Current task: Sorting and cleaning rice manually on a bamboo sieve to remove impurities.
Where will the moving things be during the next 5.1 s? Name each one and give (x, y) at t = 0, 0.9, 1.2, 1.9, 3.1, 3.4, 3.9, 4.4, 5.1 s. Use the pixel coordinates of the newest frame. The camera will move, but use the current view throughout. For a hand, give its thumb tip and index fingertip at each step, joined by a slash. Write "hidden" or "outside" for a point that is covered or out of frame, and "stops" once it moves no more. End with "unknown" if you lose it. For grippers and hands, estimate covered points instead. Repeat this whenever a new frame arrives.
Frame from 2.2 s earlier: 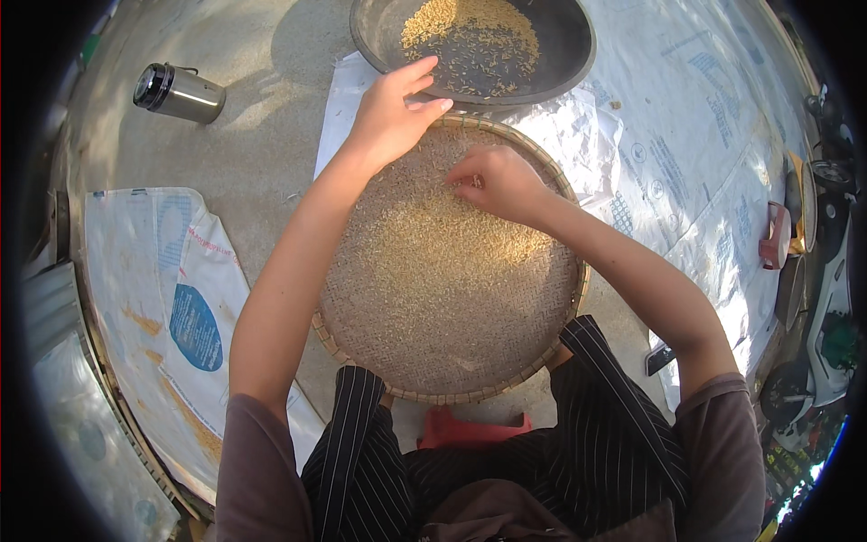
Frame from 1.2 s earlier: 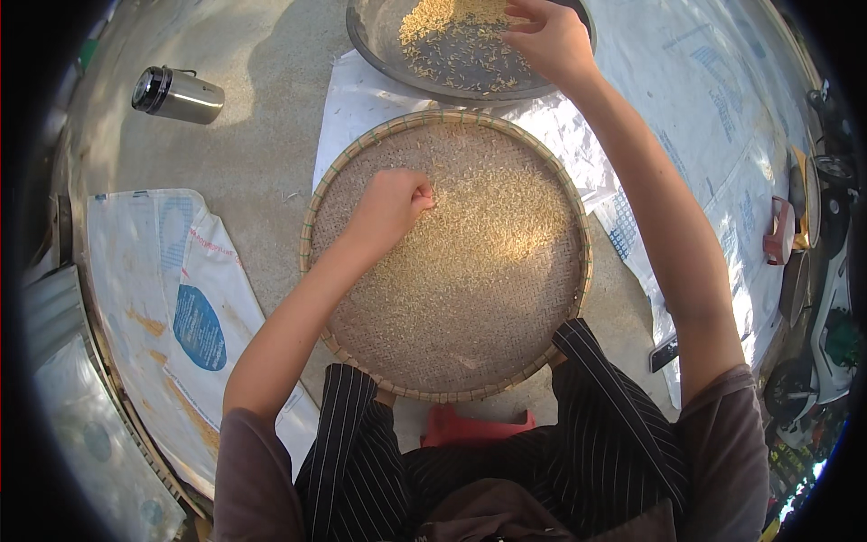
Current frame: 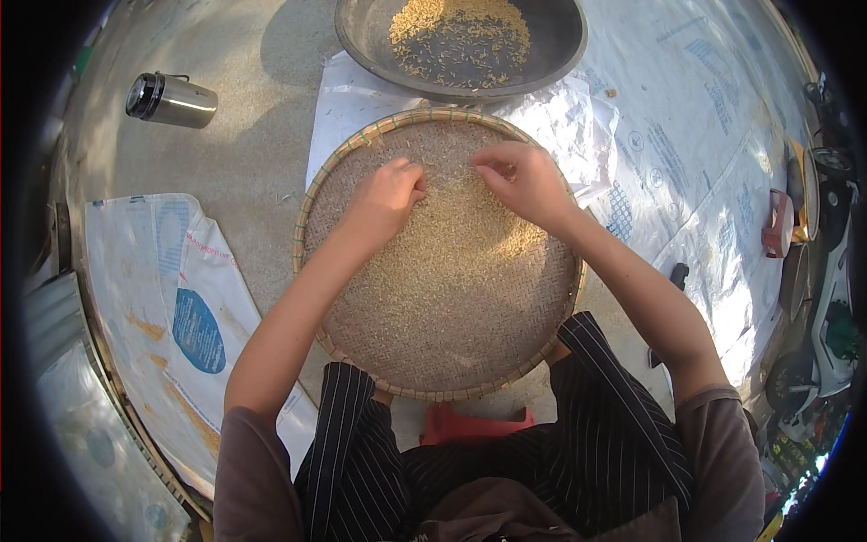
left hand: (419, 190)/(414, 186) (405, 172)/(420, 149) (415, 250)/(417, 202) (431, 256)/(423, 204) (447, 289)/(448, 272) (450, 284)/(451, 273) (453, 282)/(453, 270) (449, 263)/(448, 255) (445, 255)/(448, 242)
right hand: (481, 171)/(475, 161) (454, 311)/(433, 260) (496, 250)/(494, 200) (478, 327)/(452, 303) (466, 288)/(465, 274) (465, 284)/(466, 274) (475, 265)/(476, 259) (505, 108)/(505, 76) (482, 277)/(473, 256)

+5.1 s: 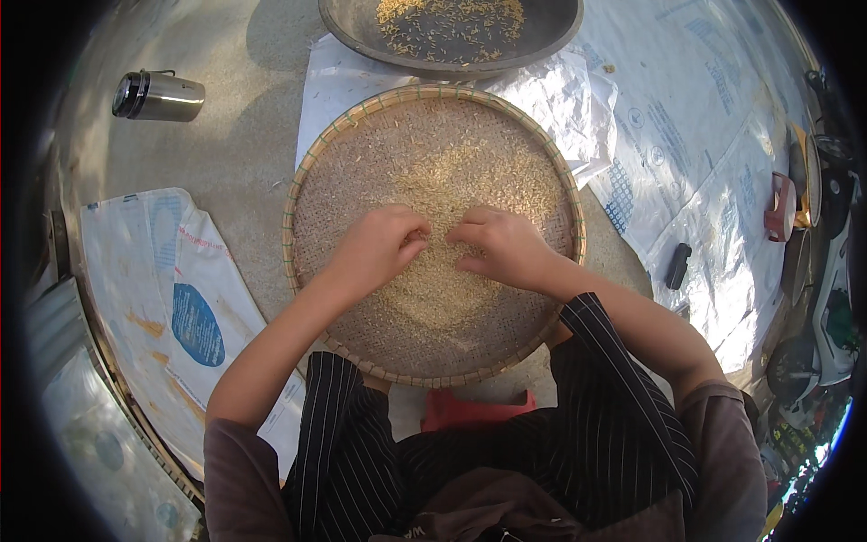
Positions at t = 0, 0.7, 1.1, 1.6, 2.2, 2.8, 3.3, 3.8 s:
left hand: (421, 243)/(424, 228) (441, 278)/(436, 269) (436, 284)/(434, 276) (373, 87)/(371, 52) (382, 189)/(380, 182) (377, 190)/(373, 188) (388, 141)/(387, 120) (407, 216)/(406, 206)
right hand: (465, 266)/(455, 243) (461, 253)/(455, 248) (483, 192)/(482, 186) (452, 133)/(451, 97) (452, 171)/(449, 148) (442, 200)/(439, 193) (426, 204)/(430, 199) (424, 103)/(432, 93)

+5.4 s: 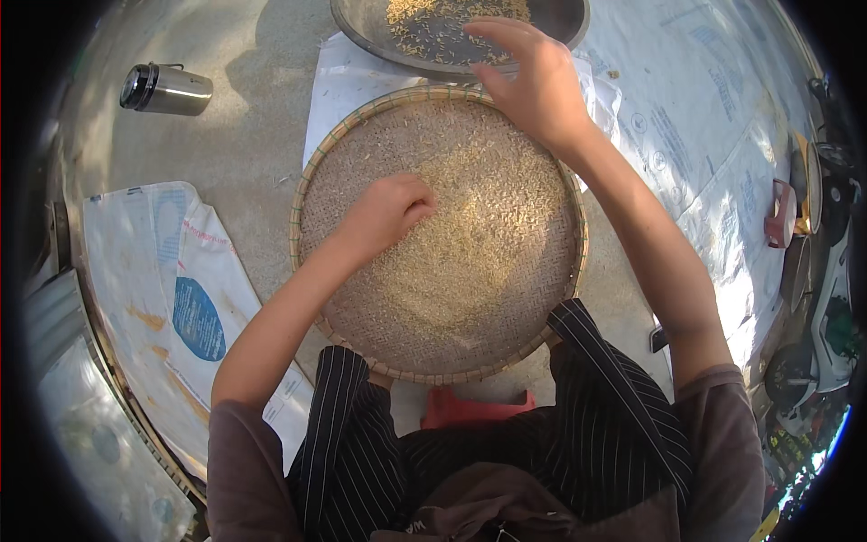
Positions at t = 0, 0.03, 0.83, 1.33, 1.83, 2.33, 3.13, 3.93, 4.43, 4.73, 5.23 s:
left hand: (428, 212)/(427, 203) (427, 212)/(425, 203) (435, 131)/(437, 103) (456, 238)/(459, 225) (476, 298)/(477, 287) (472, 289)/(468, 281) (492, 226)/(492, 207) (545, 257)/(541, 257) (536, 238)/(533, 235) (554, 96)/(540, 67) (482, 176)/(479, 137)
right hand: (484, 60)/(480, 33) (476, 82)/(469, 57) (480, 229)/(479, 225) (488, 262)/(487, 255) (506, 158)/(508, 145) (513, 269)/(502, 253) (520, 264)/(520, 256) (601, 56)/(600, 36) (567, 235)/(560, 225) (563, 255)/(561, 249) (566, 244)/(568, 240)

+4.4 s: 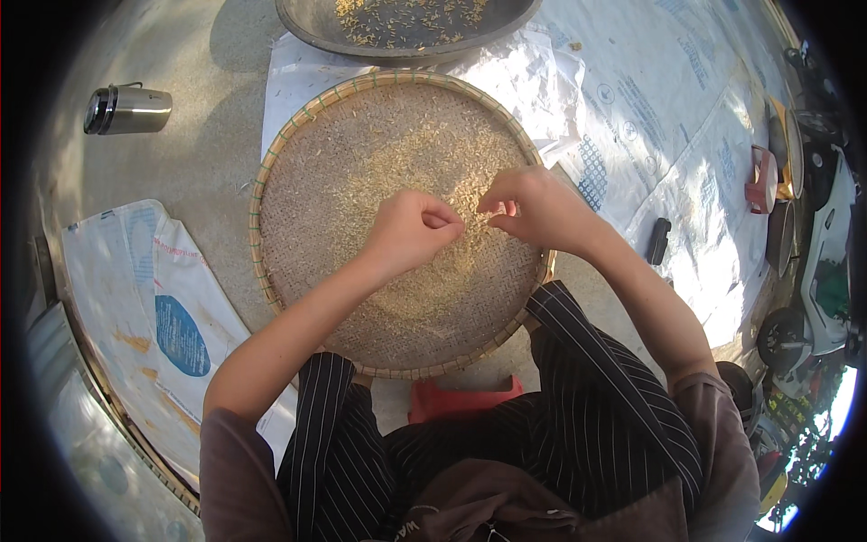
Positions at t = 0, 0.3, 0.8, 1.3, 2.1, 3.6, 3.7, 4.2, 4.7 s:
round woven bamboo sieve: (404, 225) (404, 225) (404, 225) (404, 225) (348, 229) (274, 268) (299, 254) (366, 232) (360, 233)
left hand: (458, 223)/(455, 219) (440, 44)/(427, 18) (379, 159)/(370, 114) (424, 331)/(452, 276) (236, 252)/(219, 238) (184, 305)/(192, 315) (202, 301)/(208, 311) (228, 290)/(233, 298) (227, 292)/(232, 299)
right hand: (496, 215)/(485, 204) (500, 239)/(496, 232) (499, 225)/(501, 220) outside (494, 198)/(523, 214) (430, 182)/(450, 195) (461, 180)/(477, 196) (640, 114)/(479, 122) (578, 129)/(434, 151)

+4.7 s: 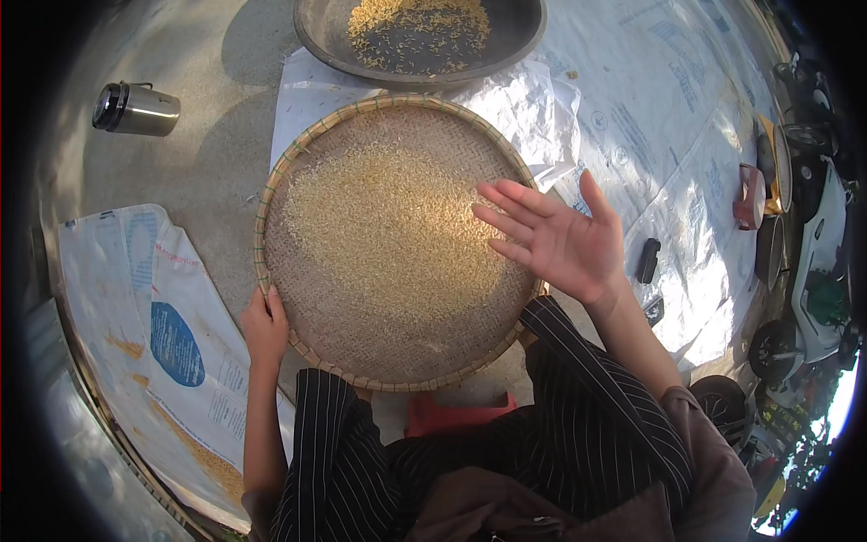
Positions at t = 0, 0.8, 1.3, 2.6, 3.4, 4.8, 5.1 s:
round woven bamboo sieve: (401, 243) (382, 255) (384, 207) (335, 255) (306, 264) (364, 247) (369, 244)
left hand: (272, 287)/(273, 296) (217, 290)/(225, 308) (194, 276)/(203, 299) (172, 323)/(184, 339) (158, 316)/(168, 337) (203, 320)/(213, 341) (202, 311)/(212, 329)
right hand: (595, 169)/(501, 179) (521, 206)/(534, 217) (553, 156)/(559, 179) (484, 199)/(497, 201) (430, 198)/(448, 212) (525, 186)/(534, 193) (538, 183)/(543, 189)

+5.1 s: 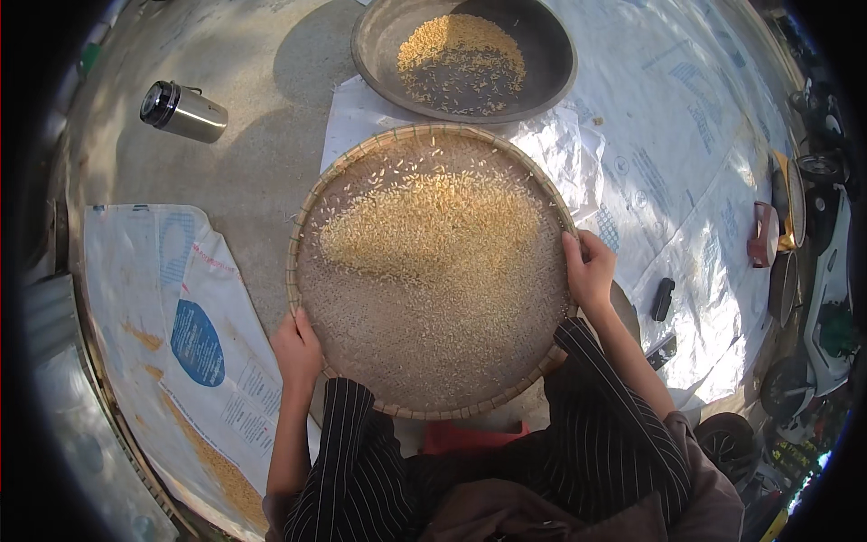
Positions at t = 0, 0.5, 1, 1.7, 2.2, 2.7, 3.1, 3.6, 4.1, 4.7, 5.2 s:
round woven bamboo sieve: (433, 271) (421, 293) (416, 273) (421, 288) (441, 274) stops
left hand: (298, 312)/(301, 328) (300, 325)/(301, 339) (315, 314)/(315, 325) (318, 321)/(312, 317) (417, 290)/(418, 273) (466, 299)/(467, 289) (450, 320)/(457, 305) (426, 307)/(435, 277) (435, 282)/(439, 234) (433, 321)/(450, 293) (446, 195)/(442, 184)
right hand: (567, 236)/(570, 239) (533, 255)/(539, 257) (506, 255)/(511, 257) (500, 267)/(506, 258) (473, 280)/(478, 266) (495, 266)/(497, 262) (496, 256)/(498, 253) (486, 74)/(488, 48) (466, 189)/(464, 174) (477, 208)/(475, 195) (479, 202)/(483, 200)

